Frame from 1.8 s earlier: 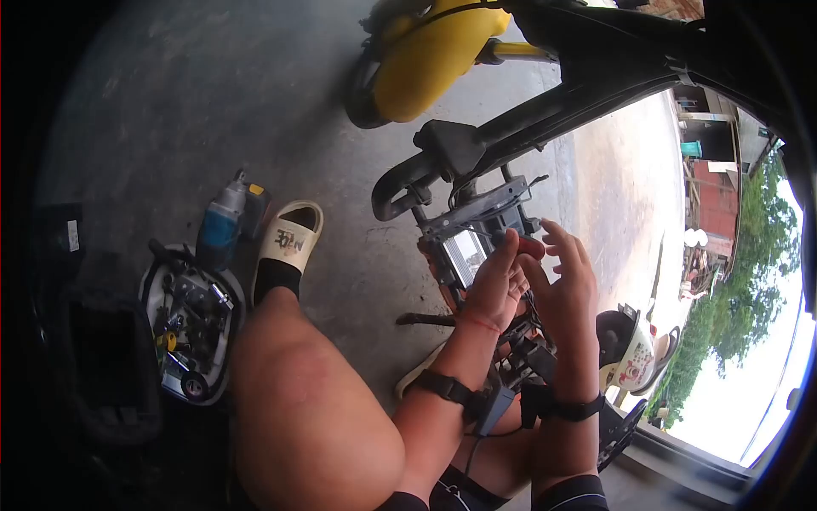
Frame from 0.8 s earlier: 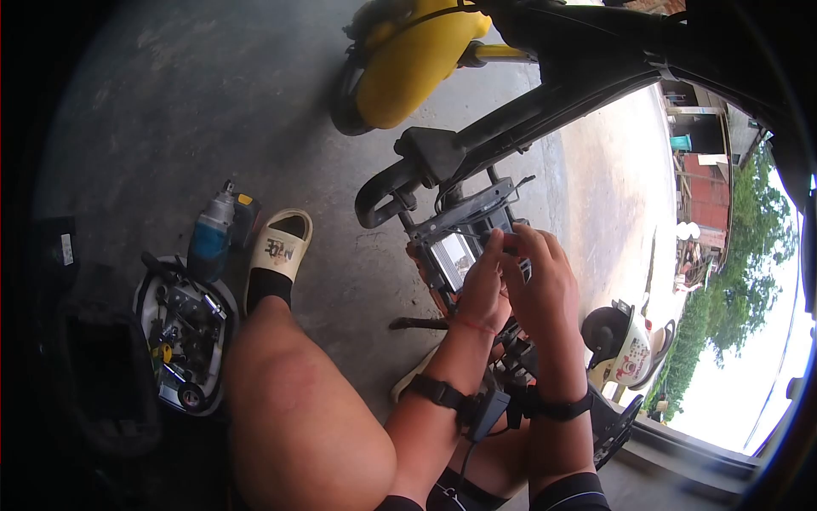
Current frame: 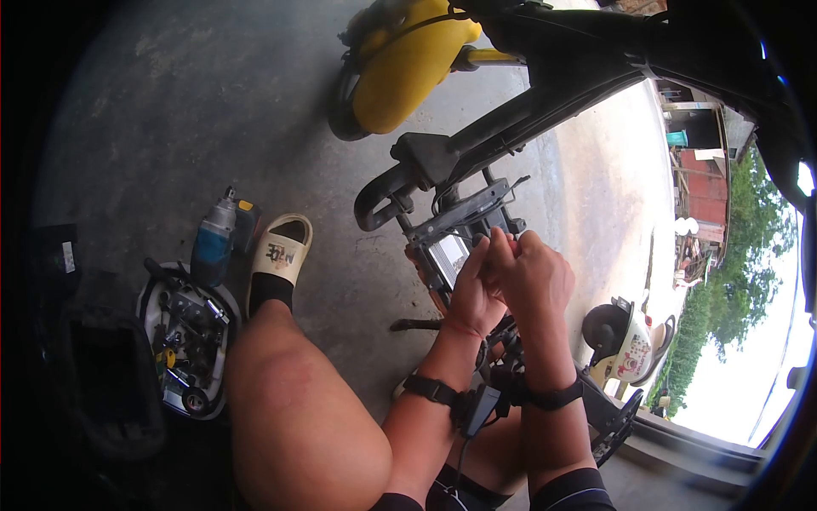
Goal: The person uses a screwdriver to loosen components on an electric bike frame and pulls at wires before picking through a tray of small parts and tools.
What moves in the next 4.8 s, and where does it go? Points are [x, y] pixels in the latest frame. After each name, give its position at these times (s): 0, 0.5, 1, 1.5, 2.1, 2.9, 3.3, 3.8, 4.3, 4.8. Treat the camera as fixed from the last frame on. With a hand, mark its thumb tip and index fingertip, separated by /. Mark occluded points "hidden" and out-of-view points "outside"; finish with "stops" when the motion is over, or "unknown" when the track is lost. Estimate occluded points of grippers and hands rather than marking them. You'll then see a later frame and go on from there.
left hand: [479, 236]/[505, 234] [484, 277]/[492, 295] [484, 289]/[485, 303] [483, 293]/[490, 300] [475, 296]/[481, 302] [484, 302]/[487, 310] [473, 296]/[481, 299] [487, 293]/[495, 308] [477, 294]/[485, 298] [467, 292]/[474, 297]
right hand: [499, 237]/[522, 261] [486, 254]/[492, 254] [480, 251]/[486, 253] [473, 247]/[487, 246] [479, 247]/[483, 249] [480, 238]/[485, 248] [468, 241]/[487, 248] [476, 252]/[481, 255] [454, 239]/[478, 238] [475, 238]/[480, 242]

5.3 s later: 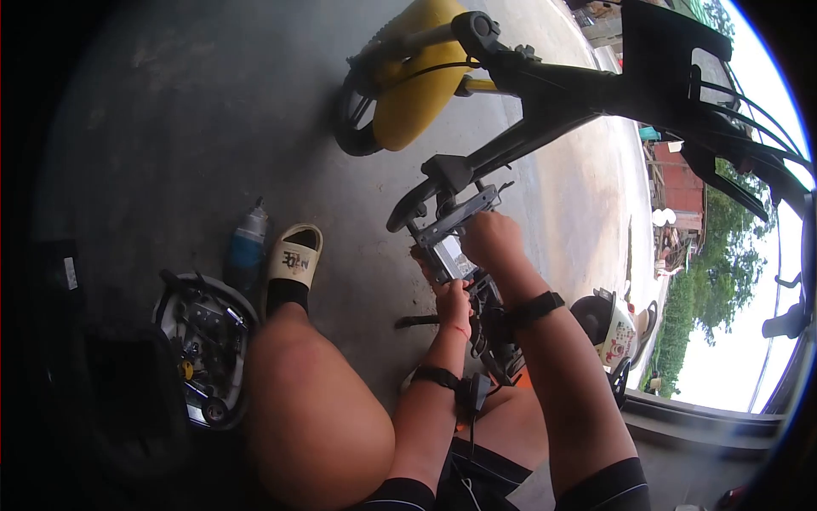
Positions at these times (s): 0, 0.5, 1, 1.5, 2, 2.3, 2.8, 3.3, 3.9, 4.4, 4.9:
screwdriver with red and black handle: hidden hidden hidden [540, 333] [591, 346] [583, 352] [587, 368] [596, 387] [588, 387] [602, 373] [593, 363]
left hand: [460, 279]/[465, 281] [463, 294]/[468, 297] [479, 289]/[495, 283] [531, 326]/[540, 313] [541, 336]/[546, 326] [548, 326]/[553, 327] [582, 308]/[592, 308] [615, 325]/[619, 327] [610, 327]/[607, 328] [651, 322]/[653, 327] [658, 332]/[650, 330]
right hand: [476, 240]/[479, 240] [475, 249]/[476, 250] [487, 301]/[501, 296] [548, 347]/[539, 345] [594, 356]/[579, 355] [584, 361]/[574, 360] [589, 381]/[578, 370] [595, 401]/[585, 388] [580, 403]/[584, 387] [590, 389]/[601, 378] [586, 380]/[592, 365]

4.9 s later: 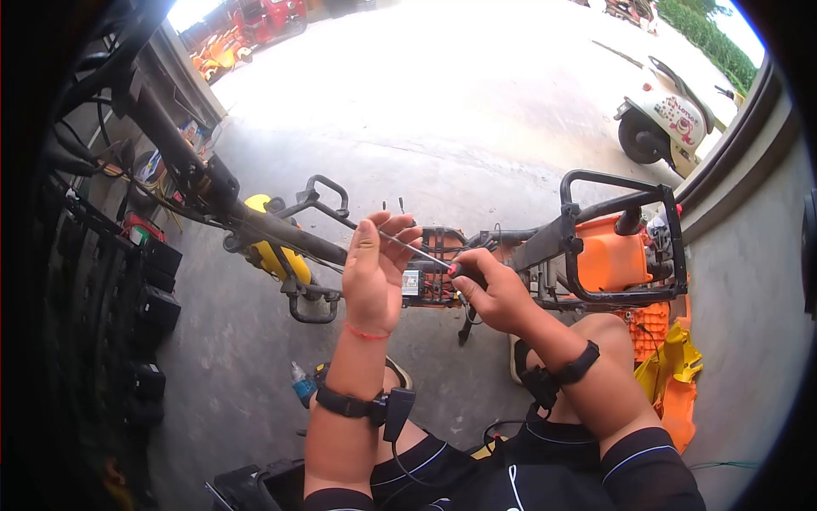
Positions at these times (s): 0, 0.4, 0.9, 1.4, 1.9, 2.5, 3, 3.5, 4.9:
screwdriver with red and black handle: [446, 266] [435, 262] [453, 267] [460, 279] [451, 267] [448, 252] [445, 250] [437, 238] [424, 247]
left hand: [362, 224]/[387, 214] [405, 229]/[404, 216] [316, 235]/[310, 217] [316, 234]/[314, 221] [319, 223]/[320, 215] [331, 228]/[329, 223] [331, 230]/[330, 226] [334, 235]/[335, 230] [344, 238]/[342, 235]
right hand: [457, 283]/[460, 263] [446, 280]/[447, 265] [462, 279]/[466, 271] [464, 286]/[472, 281] [455, 273]/[464, 268] [452, 257]/[462, 251] [448, 255]/[459, 249] [442, 241]/[448, 235] [435, 256]/[437, 254]

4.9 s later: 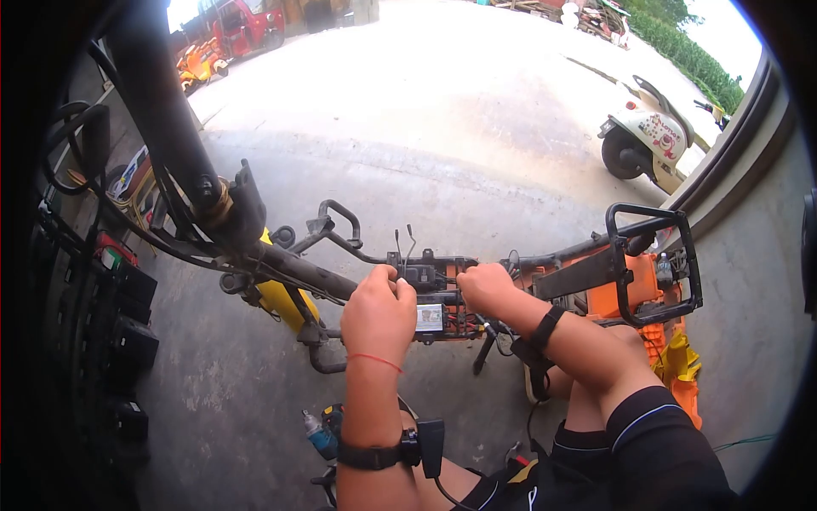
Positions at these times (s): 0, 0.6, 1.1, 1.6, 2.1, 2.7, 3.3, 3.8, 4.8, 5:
screwdriver with red and black handle: [457, 281] [466, 303] [470, 313] [474, 315] [472, 312] [471, 312] [472, 312] [473, 304] [485, 289] [487, 283]
left hand: [399, 282]/[390, 278] [403, 280]/[396, 273] [406, 280]/[398, 274] [406, 281]/[399, 273] [410, 279]/[401, 273] [416, 277]/[408, 271] [415, 277]/[407, 274] [397, 260]/[405, 263] [416, 253]/[420, 246] [416, 252]/[420, 246]
right hand: [470, 291]/[471, 289] [466, 313]/[476, 309] [472, 317]/[479, 314] [476, 320]/[483, 317] [477, 318]/[483, 313] [473, 317]/[479, 313] [476, 318]/[483, 312] [479, 313]/[486, 306] [504, 305]/[505, 288] [506, 298]/[508, 282]

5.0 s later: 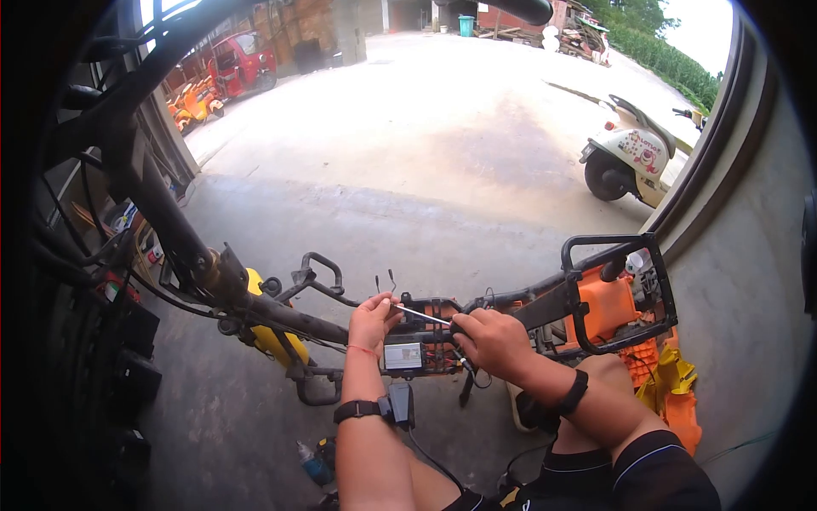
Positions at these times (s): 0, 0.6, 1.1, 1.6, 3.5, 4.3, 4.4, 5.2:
screwdriver with red and black handle: [447, 323] [451, 319] [450, 326] [444, 325] [437, 324] [433, 321] [430, 319] [411, 312]
left hand: [385, 298]/[389, 292] [406, 310]/[409, 306] [419, 326]/[423, 322] [412, 330]/[419, 324] [420, 323]/[426, 319] [423, 324]/[426, 318] [423, 323]/[426, 317] [418, 318]/[424, 311]
right hand: [460, 337]/[461, 323] [461, 325]/[461, 315] [452, 328]/[451, 320] [443, 327]/[442, 319] [435, 327]/[436, 318] [430, 323]/[432, 321] [426, 319]/[428, 317] [419, 313]/[414, 310]

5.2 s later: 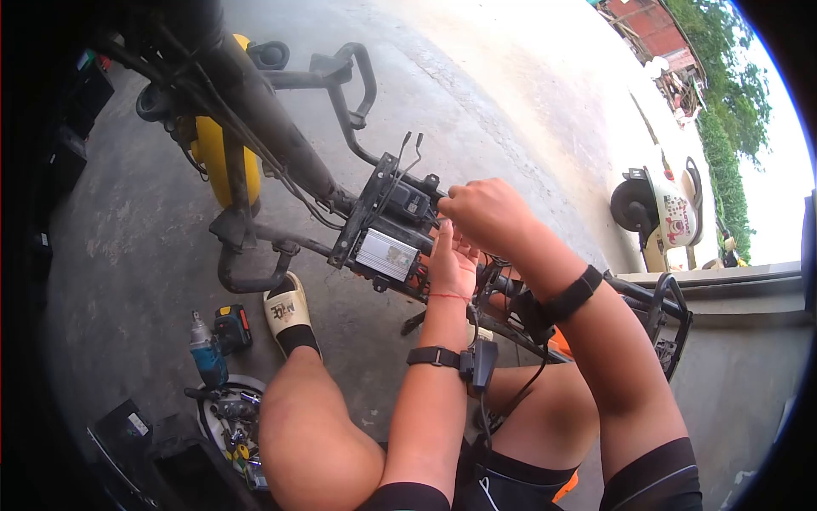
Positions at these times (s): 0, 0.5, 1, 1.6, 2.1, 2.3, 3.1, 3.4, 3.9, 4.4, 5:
screwdriver with red and black handle: [443, 212] [441, 214] [454, 228] [450, 221] [456, 236] [455, 235] [456, 218] [457, 223] [461, 214] stops
left hand: [443, 222]/[453, 218] [438, 219]/[454, 208] [446, 222]/[456, 215] [445, 220]/[459, 213] [444, 216]/[461, 221] [439, 210]/[461, 215] [450, 212]/[462, 209] [446, 213]/[459, 204] [447, 205]/[462, 203] [449, 204]/[468, 205] [459, 210]/[463, 206]
right hand: [461, 224]/[458, 216] [454, 221]/[458, 214] [459, 235]/[462, 226] [460, 209]/[468, 205] [486, 252]/[477, 234] [466, 250]/[475, 238] [466, 226]/[475, 208] [468, 205]/[497, 222] [471, 209]/[483, 210] [477, 211]/[488, 203] [484, 209]/[500, 209]

